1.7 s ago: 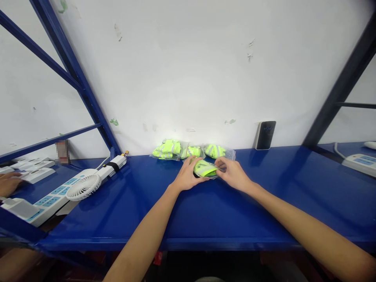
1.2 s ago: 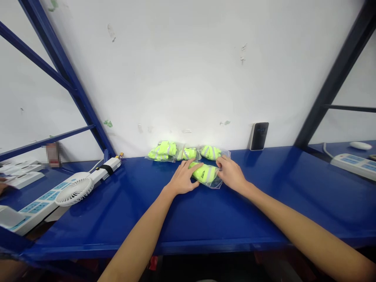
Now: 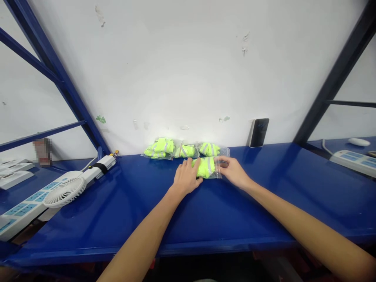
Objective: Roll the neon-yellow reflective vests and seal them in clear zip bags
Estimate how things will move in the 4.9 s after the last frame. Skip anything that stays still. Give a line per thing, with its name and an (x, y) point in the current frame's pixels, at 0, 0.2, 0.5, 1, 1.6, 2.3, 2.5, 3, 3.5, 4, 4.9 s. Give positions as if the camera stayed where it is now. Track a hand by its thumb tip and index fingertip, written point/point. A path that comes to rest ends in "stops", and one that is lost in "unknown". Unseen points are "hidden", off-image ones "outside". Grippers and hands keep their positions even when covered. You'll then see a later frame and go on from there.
rolled neon-yellow reflective vest: (204, 167) (203, 168) (201, 168) (199, 167) (198, 167) (199, 166) (199, 167) (200, 168) (201, 169) (201, 168) (203, 175)
left hand: (200, 177)/(200, 159) (201, 178)/(201, 159) (201, 179)/(202, 161) (199, 177)/(197, 159) (199, 177)/(197, 159) (199, 177)/(197, 159) (199, 177)/(197, 159) (206, 182)/(200, 159) (206, 178)/(204, 158) (203, 172)/(206, 161) (190, 156)/(195, 154)
right hand: (213, 168)/(212, 163) (213, 171)/(214, 166) (212, 171)/(209, 166) (210, 170)/(206, 158) (209, 169)/(205, 160) (211, 166)/(206, 158) (210, 168)/(206, 158) (207, 169)/(202, 160) (208, 171)/(201, 163) (212, 165)/(207, 164) (208, 160)/(209, 159)

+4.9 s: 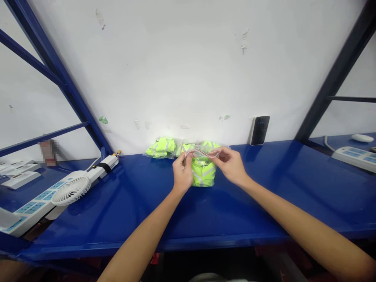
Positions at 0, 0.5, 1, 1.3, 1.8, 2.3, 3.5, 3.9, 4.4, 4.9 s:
rolled neon-yellow reflective vest: (203, 173) (200, 177) (193, 174) (192, 195) (201, 191) (206, 194) stops
clear zip bag: (203, 168) (200, 172) (193, 168) (193, 191) (200, 190) (205, 192) stops
left hand: (191, 154)/(195, 153) (187, 159)/(193, 159) (176, 148)/(178, 150) (189, 159)/(187, 166) (198, 167)/(197, 172) (196, 168)/(194, 172) (198, 166)/(198, 169) (200, 168)/(200, 170) (201, 168)/(200, 171) (199, 167)/(198, 169)
right hand: (209, 158)/(209, 157) (203, 164)/(202, 162) (206, 146)/(207, 146) (204, 161)/(200, 168) (204, 170)/(204, 170) (200, 168)/(199, 171) stops

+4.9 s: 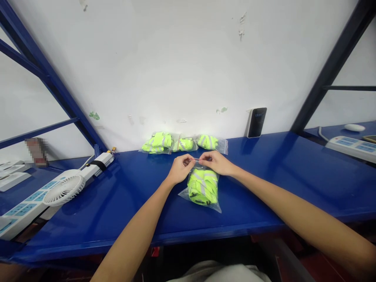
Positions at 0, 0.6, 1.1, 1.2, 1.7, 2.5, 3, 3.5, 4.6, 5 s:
rolled neon-yellow reflective vest: (203, 186) (201, 187) (201, 187) (201, 187) (200, 186) (199, 185) (198, 185) (197, 183) (196, 192) (197, 194)
clear zip bag: (201, 185) (201, 185) (201, 185) (201, 185) (200, 184) (199, 183) (199, 182) (198, 180) (196, 190) (198, 192)
left hand: (197, 161)/(195, 163) (196, 162)/(195, 166) (194, 163)/(192, 166) (196, 165)/(195, 167) (197, 162)/(195, 164) (195, 165)/(195, 159) (195, 162)/(194, 164) (192, 163)/(191, 164) (195, 167)/(195, 171) (197, 168)/(196, 171)

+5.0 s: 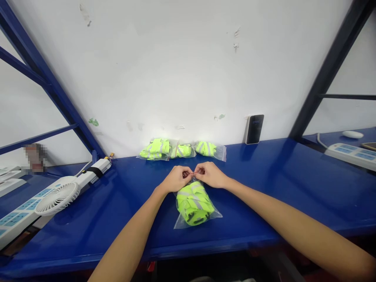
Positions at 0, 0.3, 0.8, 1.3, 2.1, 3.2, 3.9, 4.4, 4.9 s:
rolled neon-yellow reflective vest: (194, 203) (199, 205) (203, 196) (204, 192) (203, 191) (203, 194) (209, 148) (202, 155) (192, 155)
clear zip bag: (195, 201) (200, 202) (203, 192) (204, 190) (203, 190) (204, 192) (209, 147) (206, 155) (190, 154)
left hand: (194, 176)/(194, 178) (197, 177)/(197, 180) (188, 173)/(187, 176) (189, 171)/(192, 168) (189, 171)/(194, 170) (191, 172)/(195, 170) (177, 155)/(186, 160) (192, 173)/(194, 173) (169, 154)/(172, 155)
right hand: (196, 175)/(195, 177) (203, 174)/(206, 178) (207, 167)/(210, 173) (202, 169)/(196, 167) (204, 167)/(199, 169) (202, 170)/(199, 171) (223, 139)/(222, 138) (197, 171)/(194, 173) (210, 156)/(206, 153)

